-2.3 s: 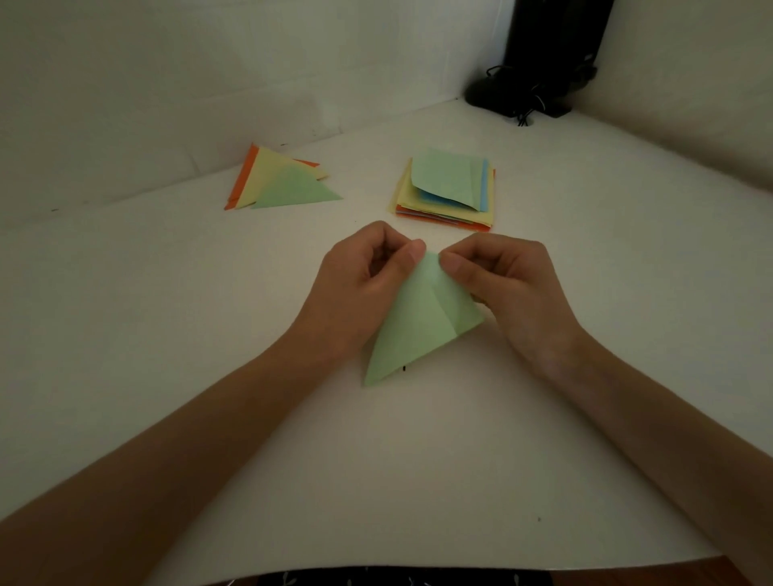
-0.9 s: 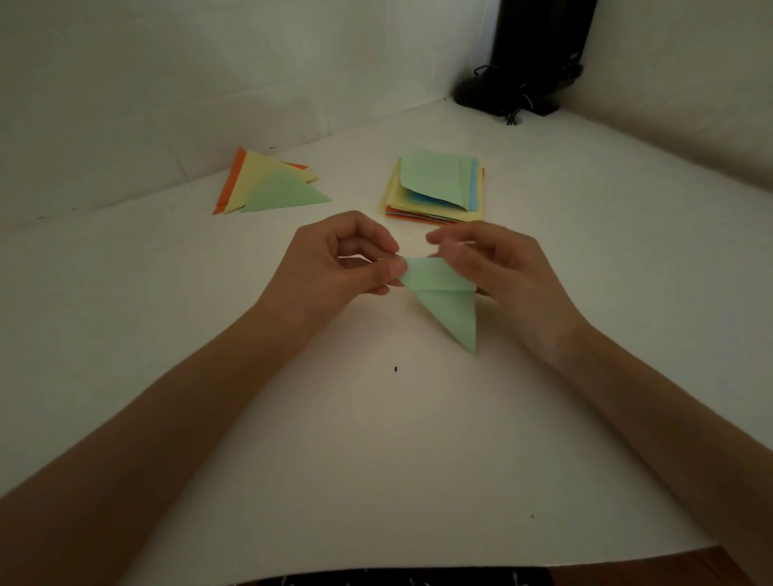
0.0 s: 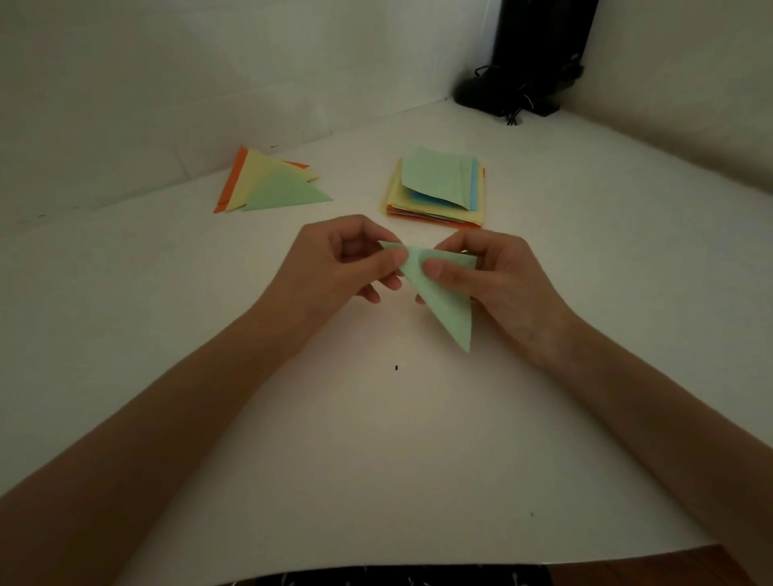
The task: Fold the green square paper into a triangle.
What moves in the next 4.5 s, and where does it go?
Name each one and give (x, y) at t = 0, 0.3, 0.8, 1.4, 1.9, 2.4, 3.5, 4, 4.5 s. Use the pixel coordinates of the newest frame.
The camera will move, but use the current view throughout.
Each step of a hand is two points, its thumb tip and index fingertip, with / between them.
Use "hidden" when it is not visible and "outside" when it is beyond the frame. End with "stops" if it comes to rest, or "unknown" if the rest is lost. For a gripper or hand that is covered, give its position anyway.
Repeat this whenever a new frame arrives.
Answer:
light green paper sheet: (442, 286) (444, 280) (438, 279) (442, 268) (437, 277) (442, 304) (446, 282) (448, 300) (447, 285)
left hand: (402, 254)/(404, 249) (410, 259)/(409, 266) (384, 230)/(402, 232) (409, 258)/(410, 245) (410, 262)/(408, 243) (401, 236)/(430, 263) (378, 259)/(398, 257) (403, 271)/(409, 261) (399, 267)/(404, 259)
right hand: (422, 260)/(429, 263) (421, 255)/(431, 257) (419, 252)/(426, 255) (424, 254)/(434, 230) (449, 240)/(436, 241) (433, 255)/(428, 247) (464, 269)/(437, 259) (422, 261)/(436, 246) (452, 243)/(449, 243)

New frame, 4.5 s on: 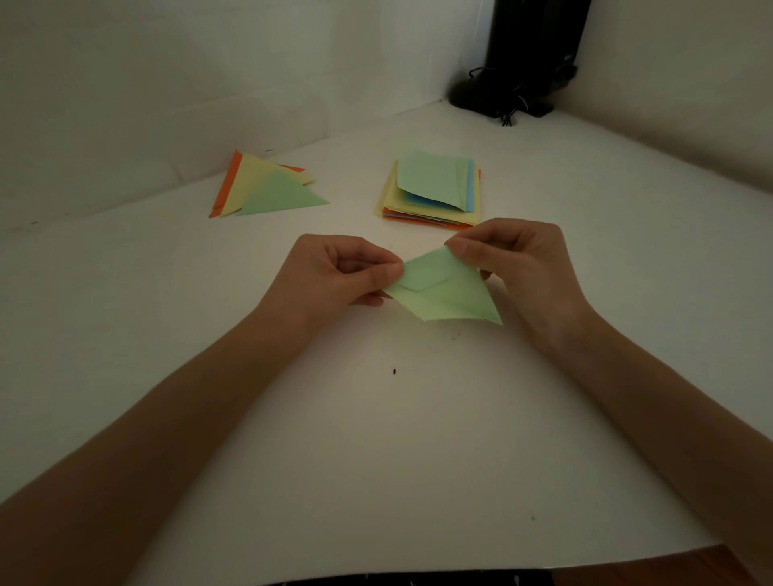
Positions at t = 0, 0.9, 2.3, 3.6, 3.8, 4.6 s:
light green paper sheet: (444, 288) (429, 254) (413, 277) (410, 276) (415, 276) (405, 238)
left hand: (396, 269)/(401, 261) (384, 260)/(382, 249) (348, 311)/(361, 299) (381, 331)/(383, 298) (379, 331)/(382, 297) (382, 254)/(367, 262)
right hand: (449, 245)/(446, 245) (451, 223)/(428, 238) (480, 309)/(426, 293) (420, 312)/(423, 287) (444, 321)/(444, 302) (446, 267)/(455, 251)

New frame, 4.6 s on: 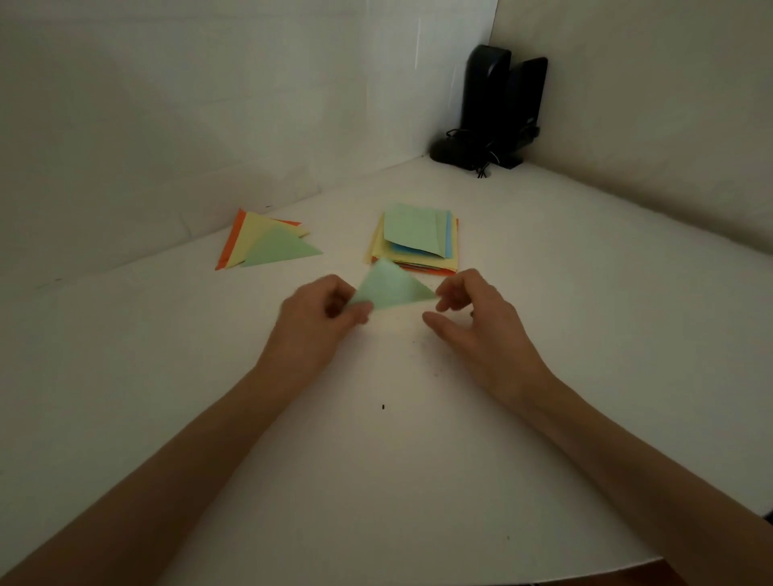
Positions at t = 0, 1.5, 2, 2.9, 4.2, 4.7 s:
light green paper sheet: (390, 286) (270, 240) stops
light green paper sheet: (412, 227) (358, 310) (360, 327) (360, 322) (355, 313) (376, 246)
left hand: (370, 300)/(358, 308) (359, 319)/(370, 290) (372, 316)/(379, 290) (364, 296)/(368, 287) (355, 284)/(350, 258) (382, 298)/(393, 299)
right hand: (427, 311)/(434, 297) (389, 308)/(399, 307) (385, 312)/(399, 316) (400, 304)/(403, 297) (410, 305)/(415, 322) (386, 303)/(397, 328)

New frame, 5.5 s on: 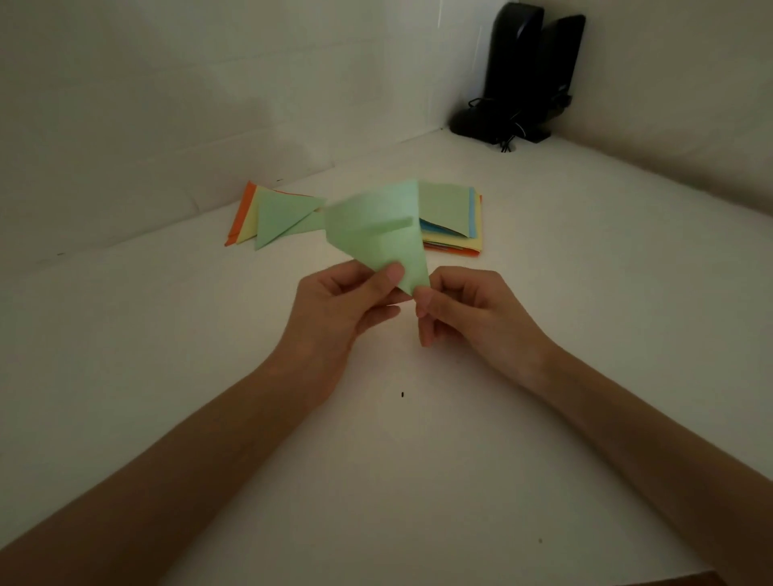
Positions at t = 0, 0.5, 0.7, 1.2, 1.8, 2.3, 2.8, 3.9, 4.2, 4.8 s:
light green paper sheet: (384, 232) (411, 261) (403, 285) (388, 294) (394, 325) (399, 330) (394, 346) (444, 308) (438, 308) (434, 324)
left hand: (403, 274)/(407, 266) (403, 280)/(416, 283) (367, 255)/(387, 278) (370, 259)/(379, 284) (390, 276)/(408, 285) (398, 282)/(410, 283) (407, 291)/(410, 294) (396, 287)/(397, 285) (372, 286)/(393, 284) (405, 301)/(406, 292)
right hand: (413, 290)/(418, 316) (413, 279)/(401, 267) (397, 308)/(387, 305) (420, 282)/(427, 285) (423, 283)/(407, 273) (437, 287)/(407, 285) (408, 301)/(412, 301) (421, 291)/(431, 272) (435, 299)/(416, 287) (412, 298)/(418, 299)

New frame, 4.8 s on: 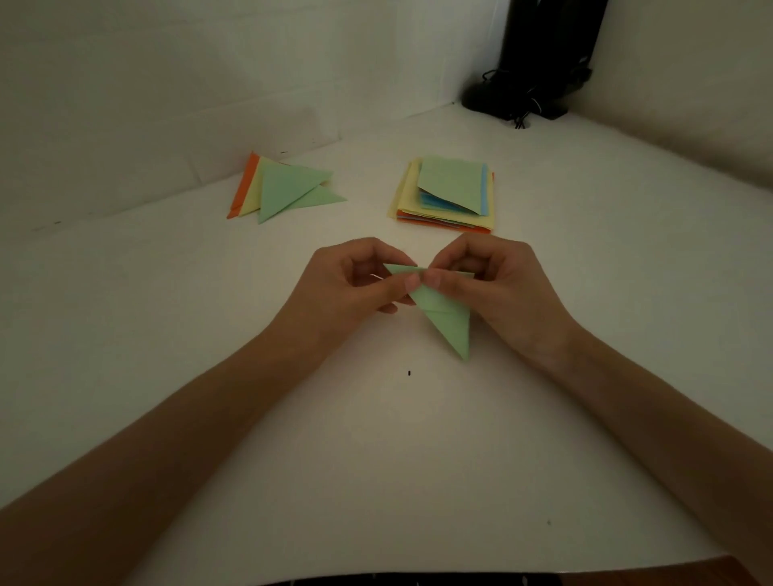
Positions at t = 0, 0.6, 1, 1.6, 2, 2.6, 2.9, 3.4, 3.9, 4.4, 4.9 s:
light green paper sheet: (443, 302) (440, 285) (421, 288) (439, 280) (420, 294) (418, 288) (425, 309) (430, 302) (422, 260) (434, 247) (424, 263)
left hand: (413, 278)/(415, 268) (395, 256)/(408, 253) (390, 233)/(398, 244) (409, 251)/(409, 274) (397, 259)/(405, 253) (373, 243)/(387, 254) (405, 271)/(407, 264) (401, 269)/(402, 266) (366, 246)/(388, 233) (379, 254)/(403, 233) (403, 255)/(407, 270)
right hand: (421, 275)/(427, 276) (447, 255)/(433, 250) (417, 278)/(405, 260) (454, 235)/(438, 245) (452, 236)/(440, 248) (463, 283)/(420, 266) (419, 271)/(422, 266) (437, 256)/(437, 260) (460, 216)/(437, 208) (447, 240)/(444, 240) (434, 254)/(433, 233)

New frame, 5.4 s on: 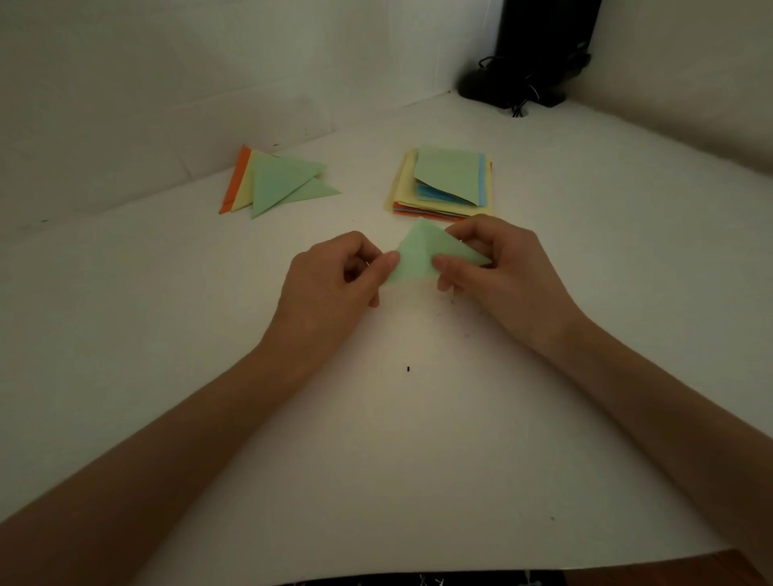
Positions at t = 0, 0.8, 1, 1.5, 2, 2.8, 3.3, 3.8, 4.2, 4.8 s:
light green paper sheet: (424, 253) (418, 274) (421, 274) (413, 277) (405, 284) (415, 278) (414, 268) (267, 182) stops
light green paper sheet: (448, 174) (448, 174) (448, 174) (448, 174) (448, 174) (448, 174) (448, 174) (441, 177) (439, 183) (438, 189)
left hand: (395, 248)/(385, 274) (386, 319)/(399, 300) (391, 319)/(397, 301) (357, 324)/(368, 307) (376, 327)/(384, 305) (407, 280)/(390, 277) (385, 257)/(381, 256) (243, 185)/(225, 185) (356, 206)/(357, 215) (385, 262)/(401, 261)
right hand: (432, 256)/(436, 251) (443, 264)/(470, 238) (469, 248)/(476, 222) (423, 272)/(433, 271) (380, 258)/(422, 242) (423, 274)/(428, 256) (435, 244)/(443, 236) (448, 215)/(445, 210) (463, 210)/(463, 218) (450, 209)/(447, 209)

